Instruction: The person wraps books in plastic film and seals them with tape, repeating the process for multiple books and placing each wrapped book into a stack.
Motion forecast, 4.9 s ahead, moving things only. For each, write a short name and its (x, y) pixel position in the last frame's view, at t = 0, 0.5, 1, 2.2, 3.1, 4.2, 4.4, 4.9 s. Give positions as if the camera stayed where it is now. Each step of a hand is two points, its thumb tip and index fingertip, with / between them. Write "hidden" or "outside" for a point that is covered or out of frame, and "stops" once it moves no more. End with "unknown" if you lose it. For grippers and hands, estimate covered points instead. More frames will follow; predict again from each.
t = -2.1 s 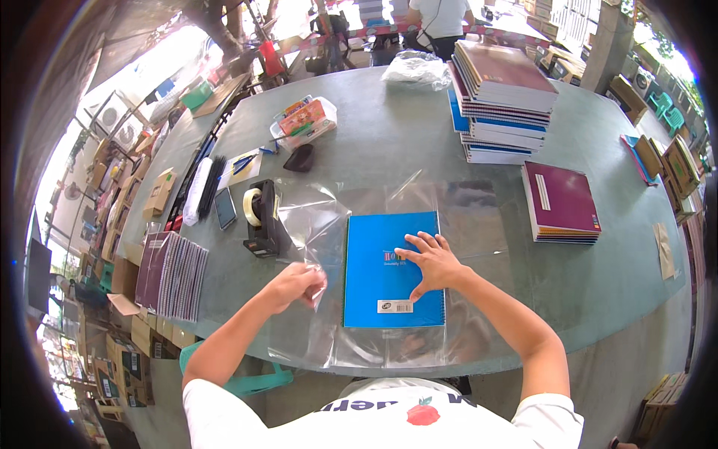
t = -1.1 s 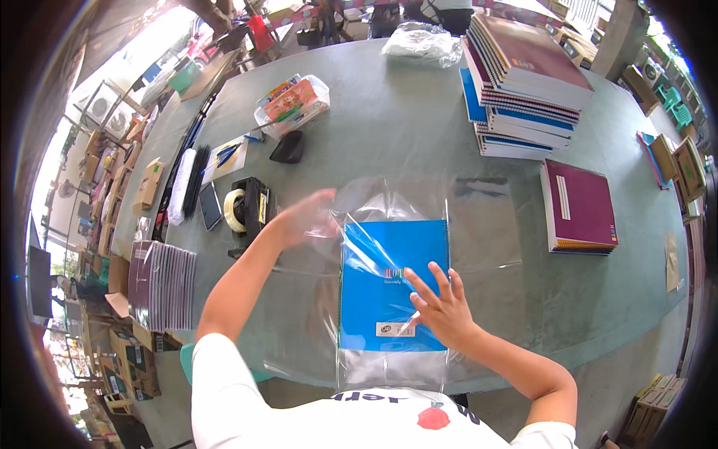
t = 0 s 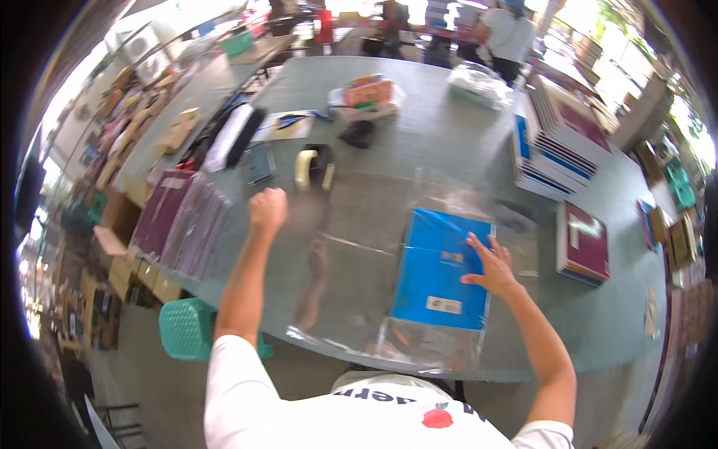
stack of spiral notebooks with blue and maroon covers: (444, 269) (441, 272) (456, 272) (461, 290) (478, 289) (461, 288) (466, 290) (467, 286)
clear plastic wrapping sheet: (442, 278) (439, 277) (456, 261) (476, 280) (476, 286) (462, 279) (467, 284) (465, 285)
left hand: (287, 207)/(283, 208) (464, 264)/(446, 245) (435, 243)/(409, 224) (457, 283)/(477, 227) (427, 319)/(446, 302) (486, 207)/(482, 161) (457, 294)/(469, 206) (426, 286)/(461, 269)
right hand: (462, 284)/(472, 236) (452, 286)/(471, 233) (497, 261)/(498, 248) (503, 315)/(530, 291) (487, 316)/(484, 296) (486, 318)/(484, 305) (481, 323)/(481, 304) (492, 301)/(489, 268)

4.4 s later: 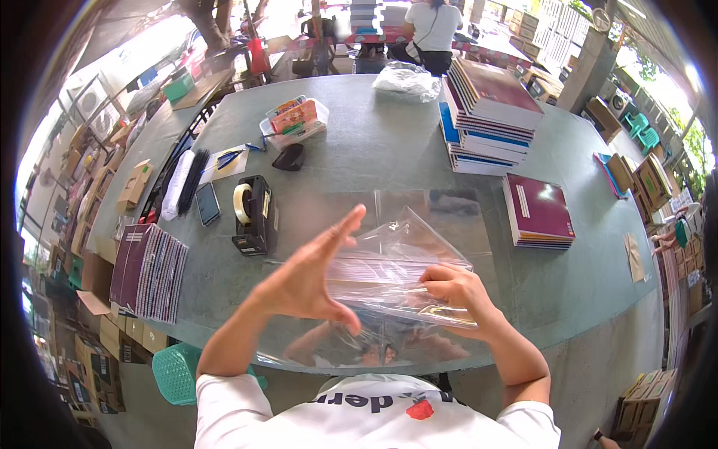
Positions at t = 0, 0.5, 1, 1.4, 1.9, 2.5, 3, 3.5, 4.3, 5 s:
stack of spiral notebooks with blue and maroon covers: (393, 285) (393, 281) (385, 285) (385, 288) (389, 283) (387, 285) (388, 288) (388, 288) (366, 294) (388, 293)
clear plastic wrapping sheet: (395, 278) (393, 280) (387, 288) (383, 293) (388, 289) (387, 288) (388, 293) (388, 293) (368, 284) (390, 288)
left hand: (368, 290)/(359, 205) (355, 288)/(384, 266) (349, 313)/(371, 298) (240, 223)/(243, 232) (240, 248)/(236, 254) (377, 309)/(366, 322) (438, 344)/(422, 349) (493, 338)/(495, 330) (280, 258)/(318, 261) (360, 305)/(353, 246)
right hand: (418, 314)/(413, 295) (427, 290)/(414, 259) (402, 302)/(385, 249) (419, 304)/(390, 249) (423, 297)/(392, 243) (424, 294)/(403, 236) unknown

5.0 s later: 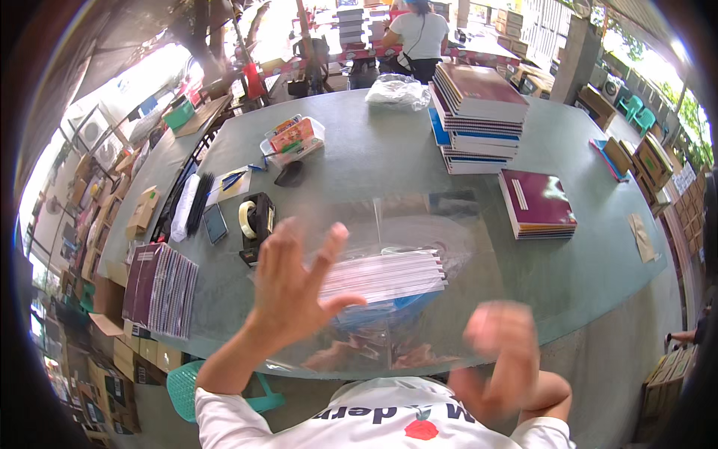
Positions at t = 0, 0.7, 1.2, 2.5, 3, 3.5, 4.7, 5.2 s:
stack of spiral notebooks with blue and maroon covers: (381, 286) (379, 286) (368, 289) (364, 286) stops
clear plastic wrapping sheet: (384, 281) (376, 277) (368, 289) (362, 275) (363, 268) (367, 284) stops
left hand: (356, 300)/(344, 242) (327, 294)/(335, 249) (306, 330)/(303, 293) (323, 300)/(317, 287) (326, 283)/(318, 264) (330, 299)/(343, 266) (249, 235)/(251, 243) (248, 265)/(243, 266)
right hand: (443, 376)/(460, 330) (423, 302)/(442, 260) (424, 310)/(401, 280) (420, 284)/(420, 275) (410, 263)/(415, 247) (418, 276)/(390, 262) (406, 298)/(369, 258) (403, 288)/(363, 266)

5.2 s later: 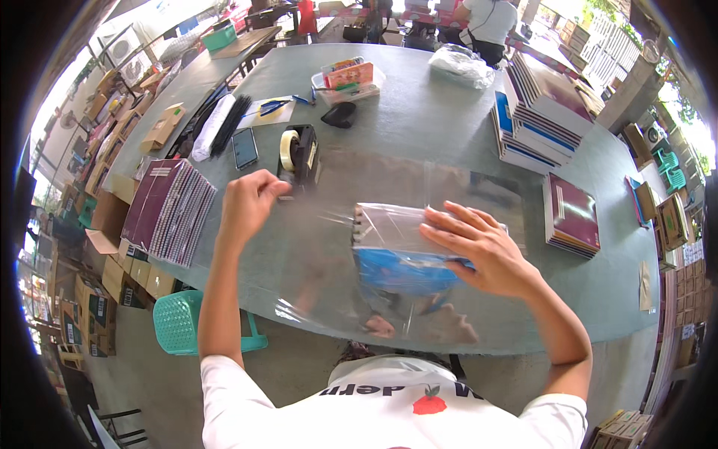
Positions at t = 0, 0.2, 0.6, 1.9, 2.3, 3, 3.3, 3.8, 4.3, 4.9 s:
stack of spiral notebooks with blue and maroon covers: (417, 247) (411, 247) (415, 254) (125, 190) (139, 199) stops
clear plastic wrapping sheet: (417, 247) (411, 247) (415, 254) (125, 190) (139, 199) stops
stack of spiral notebooks with blue and maroon covers: (552, 93) (552, 93) (552, 93) (552, 93) (552, 93) (552, 93) (552, 93) (549, 93) (552, 210) (410, 257)
left hand: (278, 201)/(272, 202) (406, 297)/(395, 291) (422, 266)/(402, 265) (105, 231)/(111, 226) (155, 241)/(136, 234) (234, 199)/(230, 199) (282, 223)/(277, 219) (374, 221)/(372, 213) (527, 223)/(526, 153) (371, 291)/(354, 237)
right hand: (452, 261)/(422, 229) (443, 259)/(415, 228) (439, 259)/(413, 229) (139, 169)/(146, 167) (151, 215)/(152, 188) (344, 327)/(327, 317) (533, 158)/(547, 138) (541, 114)/(538, 92) (557, 219)/(547, 165) (429, 291)/(458, 240)

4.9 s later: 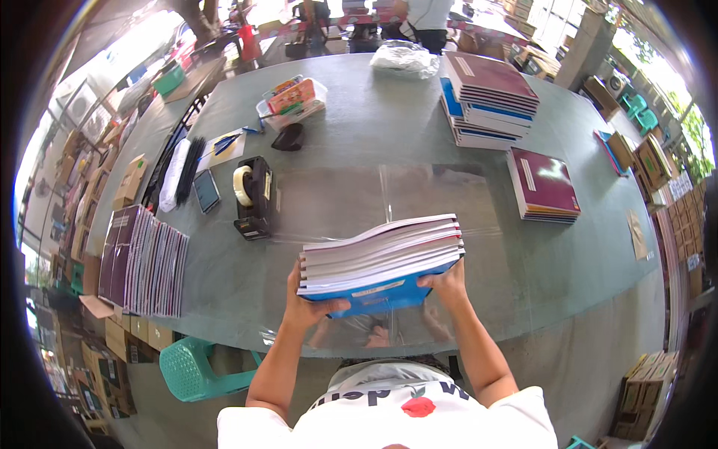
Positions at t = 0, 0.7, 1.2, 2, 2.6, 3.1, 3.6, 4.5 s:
stack of spiral notebooks with blue and maroon covers: (381, 267) (398, 247) (393, 245) stops
clear plastic wrapping sheet: (387, 247) (387, 247) (387, 247) (401, 258) (419, 251) (390, 252) (383, 253) (356, 255)
left hand: (348, 308)/(323, 259) (363, 299)/(353, 269) (376, 275)/(361, 267) (407, 326)/(402, 319) (353, 241)/(339, 229) (374, 232)/(349, 203) (362, 148)/(356, 125) (300, 191)/(300, 183)
right hand: (408, 296)/(431, 239) (414, 292)/(426, 261) (421, 264)/(430, 274) (507, 266)/(504, 274) (478, 240)/(484, 253) (382, 259)/(398, 266) (389, 274)/(387, 256) (386, 267)/(392, 238)

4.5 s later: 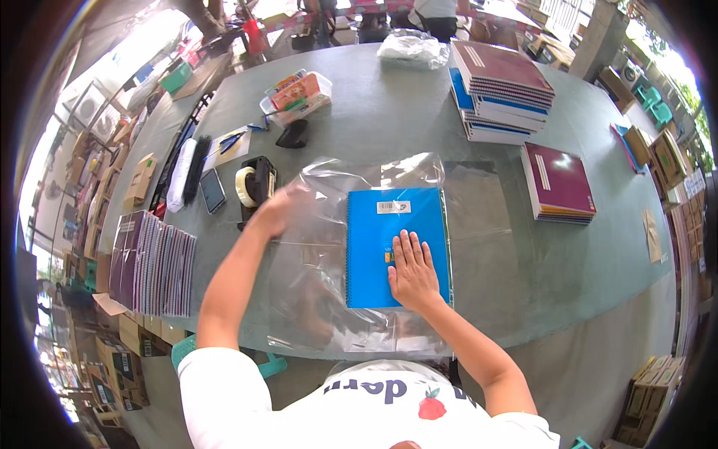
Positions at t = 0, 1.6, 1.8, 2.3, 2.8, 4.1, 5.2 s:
clear plastic wrapping sheet: (361, 256) (390, 249) (395, 251) (390, 255) (394, 253) (407, 220) (405, 227)
left hand: (301, 194)/(302, 185) (411, 283)/(399, 287) (415, 283)/(404, 286) (252, 212)/(256, 219) (248, 227)/(252, 237) (365, 242)/(343, 205) (338, 332)/(353, 319)
right hand: (389, 271)/(395, 241) (356, 185)/(357, 178) (419, 158)/(411, 128) (421, 261)/(412, 245) (425, 257)/(414, 211) (466, 220)/(456, 205) (456, 269)/(473, 228)

